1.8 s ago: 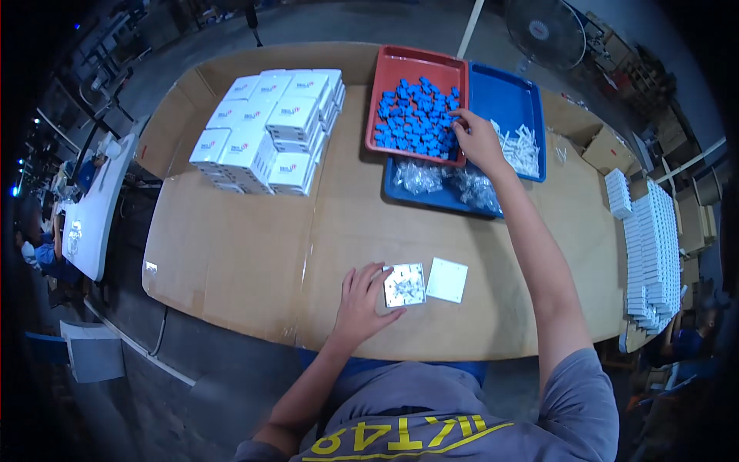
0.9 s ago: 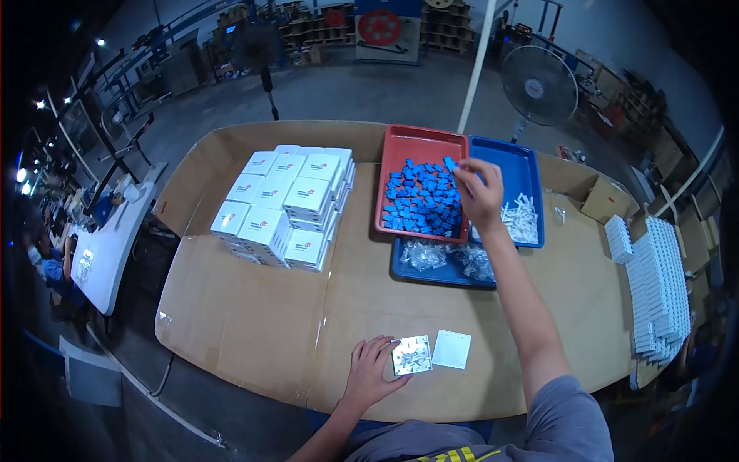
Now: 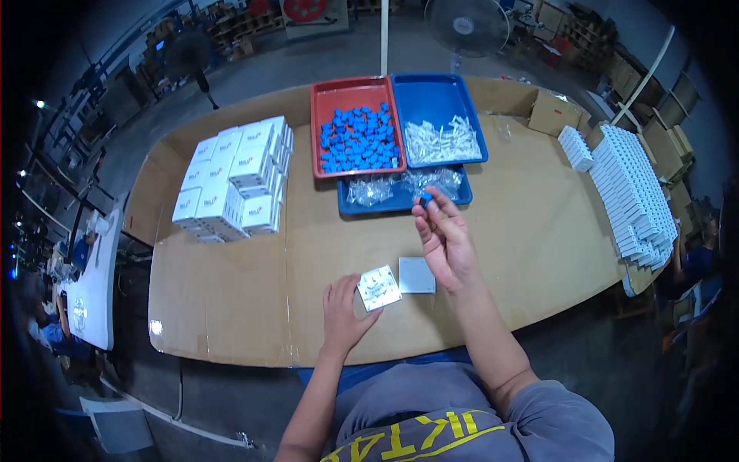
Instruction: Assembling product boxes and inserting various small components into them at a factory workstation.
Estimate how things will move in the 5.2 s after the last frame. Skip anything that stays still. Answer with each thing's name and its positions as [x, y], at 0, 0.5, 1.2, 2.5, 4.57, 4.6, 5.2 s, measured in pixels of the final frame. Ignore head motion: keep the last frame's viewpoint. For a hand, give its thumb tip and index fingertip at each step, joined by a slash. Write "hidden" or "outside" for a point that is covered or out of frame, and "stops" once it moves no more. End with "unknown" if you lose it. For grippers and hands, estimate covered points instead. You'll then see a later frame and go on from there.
small blue connector: [425, 199] [429, 257] [372, 283] [370, 281] [416, 328] stops
white square box base: [379, 288] [379, 288] [379, 288] [379, 288] [398, 320] stops
white square box lid: [417, 275] [417, 275] [417, 275] [416, 274] [416, 292] [415, 294] [394, 310]
left hand: [379, 311]/[358, 279] [378, 311]/[358, 279] [384, 314]/[363, 275] [383, 314]/[359, 282] [371, 302]/[408, 302] stops
right hand: [435, 209]/[429, 193] [447, 256]/[413, 249] [380, 288]/[377, 278] [427, 285]/[424, 262] [428, 278]/[408, 266] [426, 280]/[405, 268] [402, 312]/[389, 299]

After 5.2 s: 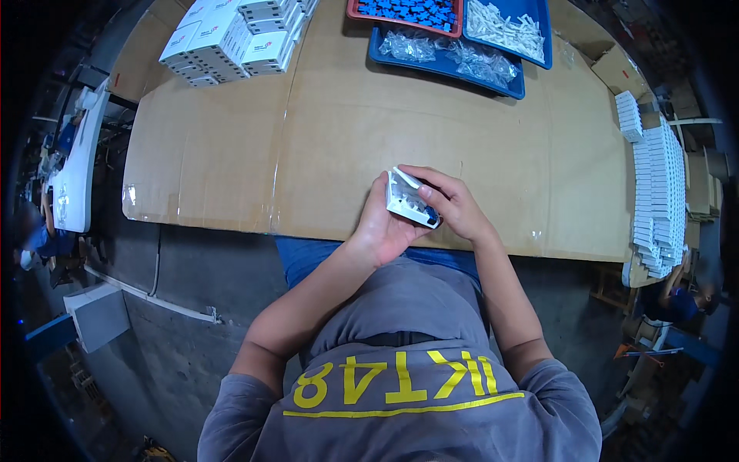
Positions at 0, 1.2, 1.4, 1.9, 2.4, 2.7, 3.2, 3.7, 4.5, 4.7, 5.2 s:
white square box base: [410, 202] [407, 207] [398, 212] [399, 209] [409, 212] [413, 212] [414, 205] [431, 195] [415, 207] stops
white square box lid: [412, 182] [407, 189] [408, 198] [407, 205] [410, 215] [417, 222] [418, 214] [429, 203] [416, 217] stops
left hand: [384, 171]/[423, 174] [383, 177]/[417, 179] [376, 177]/[413, 176] [371, 174]/[410, 172] [404, 202]/[416, 191] [412, 227]/[419, 192] [417, 220]/[423, 183] [404, 207]/[389, 162] [408, 228]/[412, 197] stops
right hand: [419, 189]/[404, 170] [407, 192]/[391, 179] [405, 212]/[390, 179] [404, 243]/[388, 184] [414, 233]/[421, 157] [437, 217]/[429, 191] [431, 210]/[429, 184] [426, 209]/[443, 165] [425, 229]/[426, 198] stops

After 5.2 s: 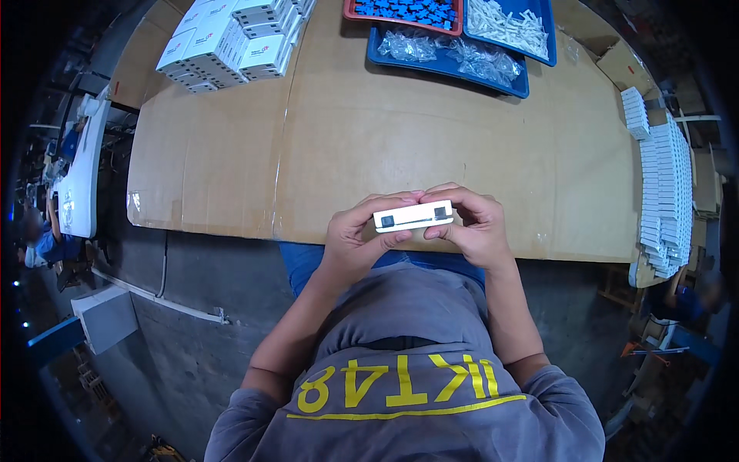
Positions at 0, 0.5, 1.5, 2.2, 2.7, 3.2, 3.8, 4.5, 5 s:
white square box base: [412, 214] [414, 212] [413, 219] [416, 214] [416, 211] [422, 200] [437, 177] [527, 129] [558, 152]
white square box lid: [413, 224] [415, 219] [414, 225] [416, 208] [418, 177] [422, 193] [428, 174] [525, 121] [552, 146]
left hand: [407, 235]/[411, 204] [410, 230]/[407, 193] [411, 236]/[407, 207] [410, 234]/[402, 209] [395, 196]/[407, 185] [407, 212]/[403, 189] [398, 211]/[408, 180] [404, 193]/[408, 175] [419, 194]/[421, 182]
right hand: [425, 234]/[425, 203] [427, 229]/[427, 199] [422, 237]/[424, 208] [428, 233]/[433, 209] [441, 191]/[434, 162] [425, 210]/[427, 194] [409, 217]/[439, 146] [545, 136]/[492, 114] [541, 157]/[547, 141]

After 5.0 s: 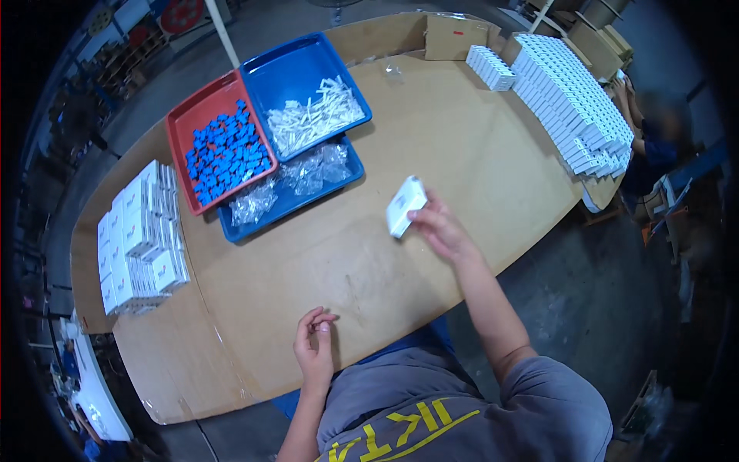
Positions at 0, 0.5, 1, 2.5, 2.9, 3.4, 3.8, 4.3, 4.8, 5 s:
white square box base: [409, 209] [509, 109] [514, 87] [505, 86] [505, 86] [505, 86] [505, 86] hidden hidden hidden
white square box lid: [403, 206] [507, 107] [513, 86] [503, 84] [503, 84] [503, 84] [503, 84] hidden hidden hidden
white square box with logo: hidden hidden hidden hidden hidden hidden [94, 224] [107, 207] [118, 195] [111, 197]
left hand: [325, 323]/[323, 310] [349, 307]/[346, 294] [348, 311]/[343, 297] [357, 300]/[347, 284] [349, 303]/[339, 291] [224, 352]/[213, 347] [224, 358]/[206, 355] [229, 361]/[210, 357] stops
right hand: [408, 214]/[412, 187] [503, 110]/[525, 109] [501, 89]/[523, 92] [478, 164]/[480, 149] [373, 286]/[367, 280] [286, 288]/[284, 284] [128, 194]/[126, 189] [126, 187]/[130, 175] [130, 191]/[134, 178] [123, 193]/[123, 177]

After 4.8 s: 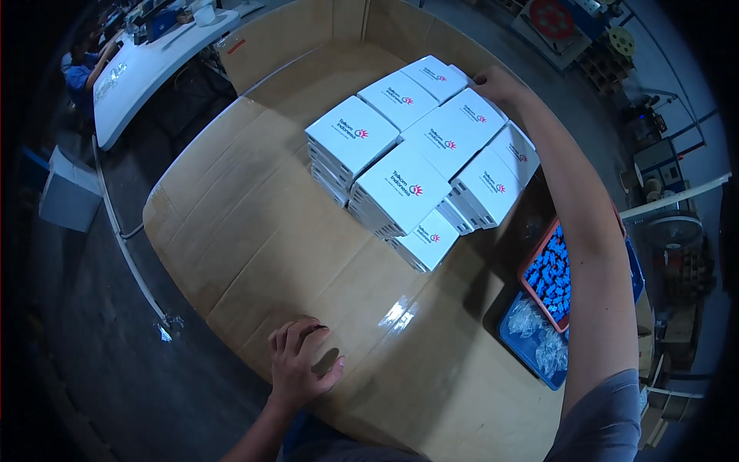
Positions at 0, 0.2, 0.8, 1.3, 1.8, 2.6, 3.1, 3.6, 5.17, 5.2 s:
white square box with logo: [461, 75] [463, 67] [643, 285] [475, 448] outside [477, 452] [475, 456] [468, 454] [459, 441] [459, 439]
left hand: [335, 362]/[324, 337] [336, 358]/[324, 336] [334, 349]/[324, 330] [458, 413]/[469, 407] [470, 439]/[475, 431] [475, 433]/[478, 424] [472, 435]/[474, 427] [463, 433]/[467, 425] [458, 426]/[464, 414] [459, 426]/[464, 410]
right hand: [463, 89]/[472, 86] [464, 83]/[476, 72] [595, 254]/[622, 226] [487, 433]/[495, 413] outside/[484, 440] outside/[490, 429] outside/[486, 431] outside/[479, 433] [471, 455]/[480, 427] [473, 453]/[480, 426]

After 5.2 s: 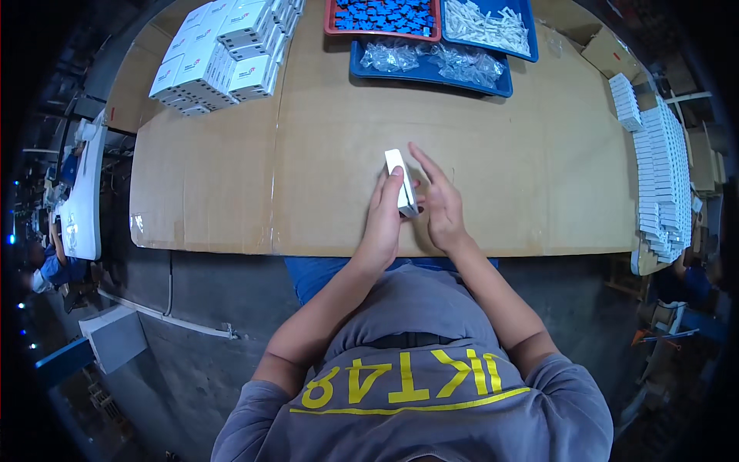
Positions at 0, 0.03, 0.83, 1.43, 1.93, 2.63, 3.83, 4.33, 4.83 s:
white square box with logo: [402, 182] [399, 181] [394, 185] [399, 183] [388, 196] [386, 202] [407, 214] [408, 189] [384, 189]
left hand: [392, 171]/[407, 165] [392, 170]/[405, 163] [393, 183]/[383, 150] [408, 203]/[376, 146] [397, 225]/[372, 152] [379, 220]/[378, 165] [382, 189]/[417, 189] [417, 200]/[389, 160] [375, 180]/[387, 174]
right hand: [427, 189]/[415, 156] [427, 185]/[416, 155] [406, 208]/[405, 174] [414, 185]/[403, 171] [389, 203]/[392, 171] [396, 210]/[388, 180] [396, 252]/[409, 185] [442, 187]/[413, 160] [400, 217]/[397, 184]

